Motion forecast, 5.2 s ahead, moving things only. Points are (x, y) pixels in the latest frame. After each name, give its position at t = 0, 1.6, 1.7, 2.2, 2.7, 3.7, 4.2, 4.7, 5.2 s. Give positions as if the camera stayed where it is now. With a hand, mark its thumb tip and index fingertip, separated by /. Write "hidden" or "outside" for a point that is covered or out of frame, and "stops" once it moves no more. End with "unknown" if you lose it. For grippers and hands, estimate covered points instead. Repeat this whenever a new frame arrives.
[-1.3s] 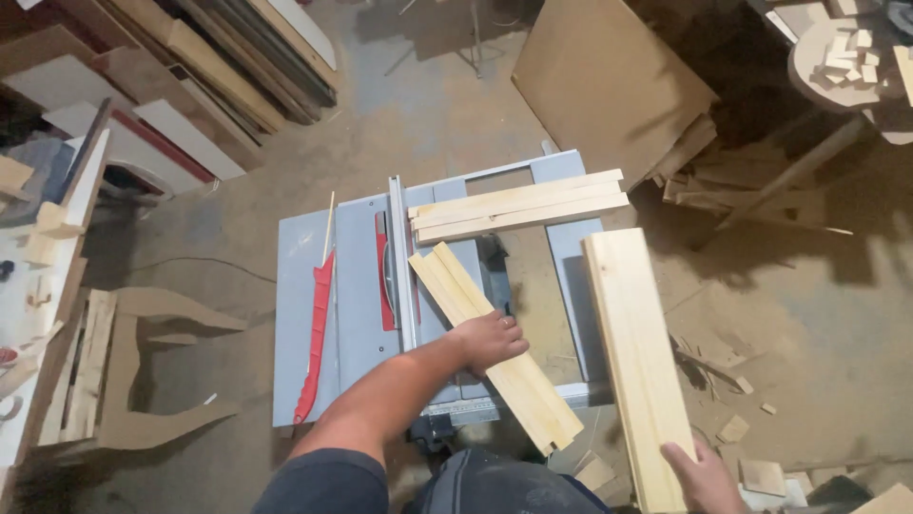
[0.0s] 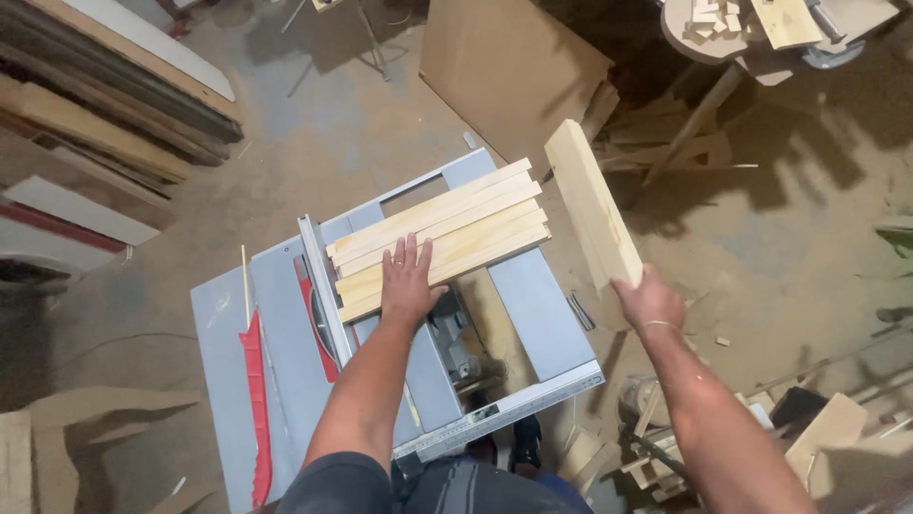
grooved pine board: (449, 257) (435, 246) (431, 242) (419, 257) stops
flat pine plank: (595, 207) (626, 359) (599, 360) (472, 286) (429, 247) (338, 321) (327, 436) (293, 434) (303, 442)
red plastic push stick: (258, 407) (258, 407) (258, 407) (258, 407) (258, 407) (185, 375) (217, 349) (230, 366) (230, 366)
thin wood strip: (247, 290) (247, 290) (247, 290) (247, 290) (247, 290) (159, 320) (230, 358) stops
left hand: (447, 293)/(429, 243) (414, 213)/(382, 199) (428, 235)/(397, 213) (442, 474)/(439, 468) outside (206, 423)/(201, 429) (231, 413)/(220, 414) outside/(319, 510) (362, 432)/(372, 428)
right hand: (613, 279)/(637, 275) (654, 456)/(661, 438) (640, 449)/(645, 434) (519, 345)/(533, 331) (469, 292)/(486, 285) (353, 437)/(384, 384) outside/(371, 492) outside/(336, 478) outside/(361, 511)

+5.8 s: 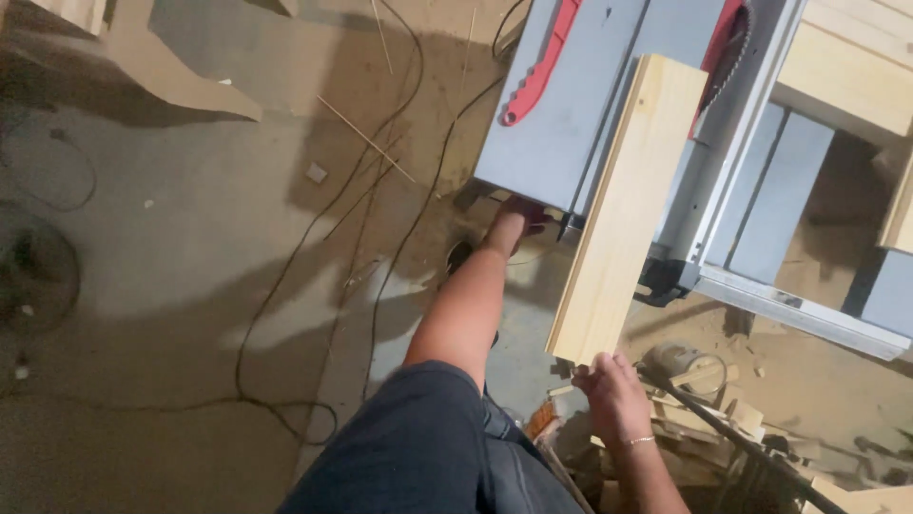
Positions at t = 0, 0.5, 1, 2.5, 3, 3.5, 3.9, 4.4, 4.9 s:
flat pine plank: (628, 210) (602, 270) (603, 295) (606, 341) (617, 333) (593, 309) (615, 266) (629, 270) (637, 268)
left hand: (538, 202)/(543, 194) (522, 211)/(523, 203) (604, 269)/(637, 213) (670, 170)/(683, 140) (677, 175)/(690, 136) (637, 178)/(636, 152) (638, 185)/(655, 138) (639, 232)/(671, 148) (636, 229)/(666, 148)
right hand: (595, 359)/(598, 365) (579, 409)/(572, 404) (564, 401)/(558, 393) unknown

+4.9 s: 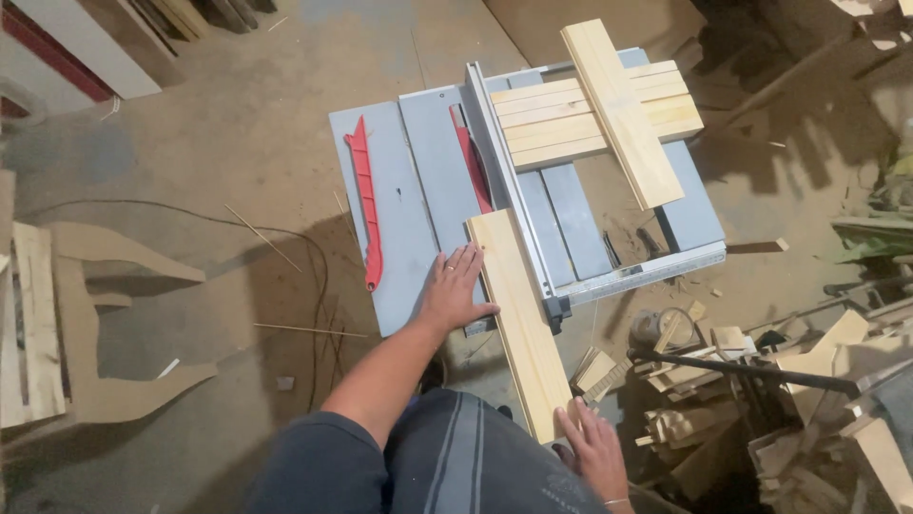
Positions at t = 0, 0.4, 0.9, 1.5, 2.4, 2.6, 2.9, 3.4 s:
flat pine plank: (522, 326) (516, 313) (516, 303) (506, 282) (496, 262) (496, 257) (494, 250) (492, 242)
red plastic push stick: (367, 201) (367, 201) (367, 201) (367, 201) (367, 201) (367, 201) (367, 201) (391, 204)
left hand: (499, 307)/(480, 250) (496, 296)/(477, 238) (493, 285)/(475, 228) (477, 244)/(465, 208) (471, 227)/(458, 195) (472, 223)/(458, 192) (445, 211)/(428, 186) (404, 260)/(401, 247)
right hand: (558, 447)/(560, 408) (556, 425)/(553, 390) (558, 417)/(549, 378) (545, 395)/(536, 359) (541, 367)/(500, 325) (540, 360)/(501, 315) (537, 357)/(499, 306) (538, 344)/(499, 296)

